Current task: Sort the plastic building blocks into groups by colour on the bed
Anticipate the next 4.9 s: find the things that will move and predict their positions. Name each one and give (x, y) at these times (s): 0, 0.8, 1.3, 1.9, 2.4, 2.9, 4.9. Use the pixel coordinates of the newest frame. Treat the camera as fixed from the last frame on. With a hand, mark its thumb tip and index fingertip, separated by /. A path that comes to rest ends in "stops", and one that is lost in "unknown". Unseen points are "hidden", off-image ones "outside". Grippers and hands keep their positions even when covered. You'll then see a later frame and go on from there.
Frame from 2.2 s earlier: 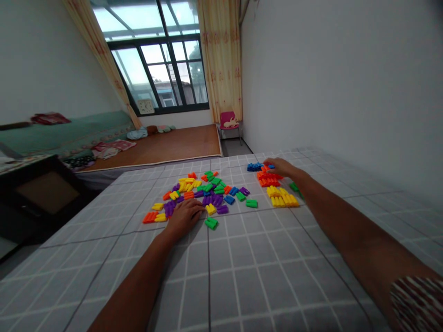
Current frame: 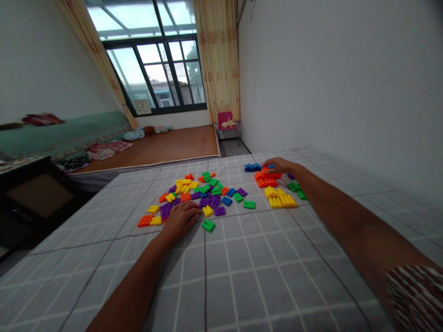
left hand: (198, 215)/(203, 213) (199, 215)/(204, 214) (168, 203)/(175, 197) (165, 212)/(171, 208) (168, 211)/(175, 207) (168, 210)/(175, 206) (180, 209)/(182, 213)
right hand: (267, 173)/(262, 167) (269, 175)/(263, 168) (224, 193)/(218, 190) (188, 211)/(183, 207) (212, 196)/(203, 196) (208, 208)/(202, 204) (191, 204)/(188, 201)

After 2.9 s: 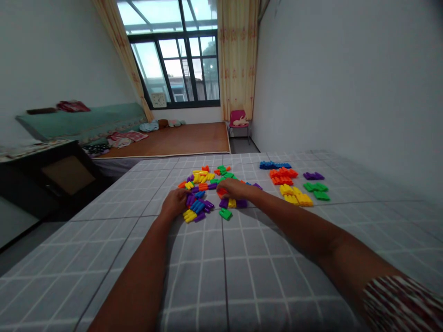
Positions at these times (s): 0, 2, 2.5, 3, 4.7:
left hand: (187, 195)/(192, 193) (199, 196)/(200, 200) (201, 193)/(203, 189) (195, 194)/(200, 188) (196, 194)/(200, 192)
right hand: (224, 197)/(219, 193) (208, 192)/(205, 190) (210, 192)/(202, 185) (223, 187)/(221, 184) (306, 173)/(302, 172)

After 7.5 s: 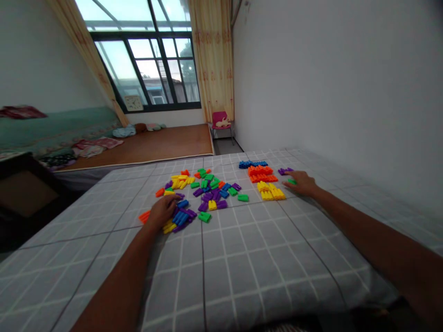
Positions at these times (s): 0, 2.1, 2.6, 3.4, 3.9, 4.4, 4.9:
yellow building block: hidden (190, 185) (276, 173) (277, 186) (278, 185) hidden hidden
left hand: (177, 200)/(182, 198) (165, 202)/(170, 200) (167, 202)/(170, 199) (166, 202)/(170, 200) (168, 204)/(174, 200) (156, 203)/(163, 196) (159, 203)/(165, 198)
right hand: (285, 181)/(285, 173) (192, 191)/(191, 185) (274, 170)/(275, 170) (276, 181)/(279, 181) (272, 179)/(274, 177) (199, 191)/(195, 189) unknown

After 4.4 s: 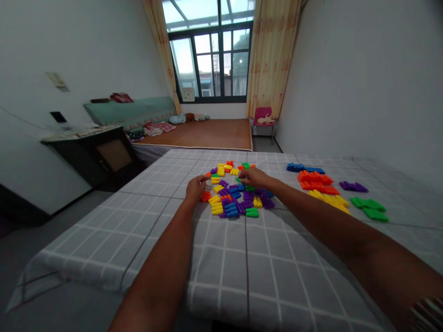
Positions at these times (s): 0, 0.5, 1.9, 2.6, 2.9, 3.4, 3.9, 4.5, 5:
bunch of yellow building blocks: (232, 170) hidden (225, 168) (229, 173) (222, 173) (303, 163) (334, 187) (320, 194) hidden
left hand: (204, 183)/(210, 179) (207, 183)/(211, 181) (215, 178)/(214, 177) (206, 181)/(209, 178) (222, 179)/(224, 176) (216, 179)/(217, 177) (218, 183)/(218, 182) (216, 182)/(218, 181) (221, 188)/(221, 184)

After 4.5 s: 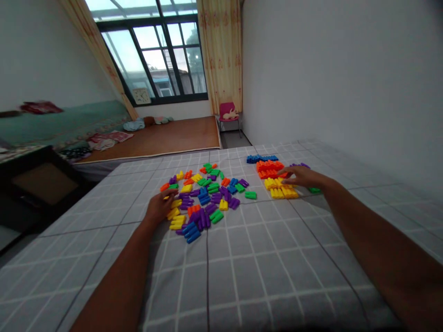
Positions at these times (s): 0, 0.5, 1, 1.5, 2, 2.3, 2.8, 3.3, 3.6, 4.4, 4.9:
yellow building block: (187, 188) (187, 188) (188, 189) (225, 170) (294, 174) (301, 190) (297, 193) stops
yellow building block: (197, 177) (197, 177) (197, 177) (197, 177) (197, 177) (197, 177) (197, 177) (197, 177) (197, 176) (270, 169) (293, 187)
right hand: (282, 181)/(277, 177) (225, 189)/(220, 189) (188, 193)/(184, 191) (229, 169)/(226, 165) (294, 172)/(293, 171) (303, 187)/(300, 186) (298, 183)/(298, 184) (224, 185)/(221, 185) (202, 178)/(196, 174) (272, 168)/(274, 167) (300, 187)/(303, 187)

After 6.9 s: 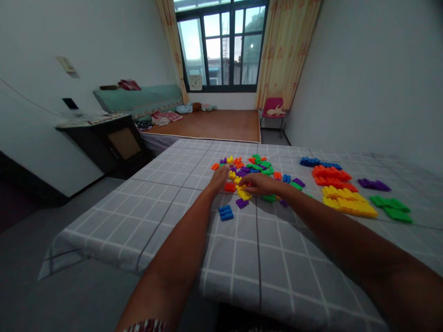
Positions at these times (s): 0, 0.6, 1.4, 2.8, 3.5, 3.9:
bunch of yellow building blocks: (244, 192) (251, 194) (283, 168) (339, 192) stops
yellow building block: (234, 176) (245, 182) (245, 177) (252, 183) (248, 184) hidden
left hand: (231, 168)/(236, 167) (245, 182)/(249, 178) (247, 178)/(247, 175) (242, 180)/(246, 180) (246, 190)/(248, 183) (239, 182)/(244, 180)
right hand: (246, 190)/(239, 187) (252, 201)/(249, 192) (282, 171)/(275, 161) (333, 193)/(331, 190) (293, 189)/(287, 188) (259, 186)/(254, 182)

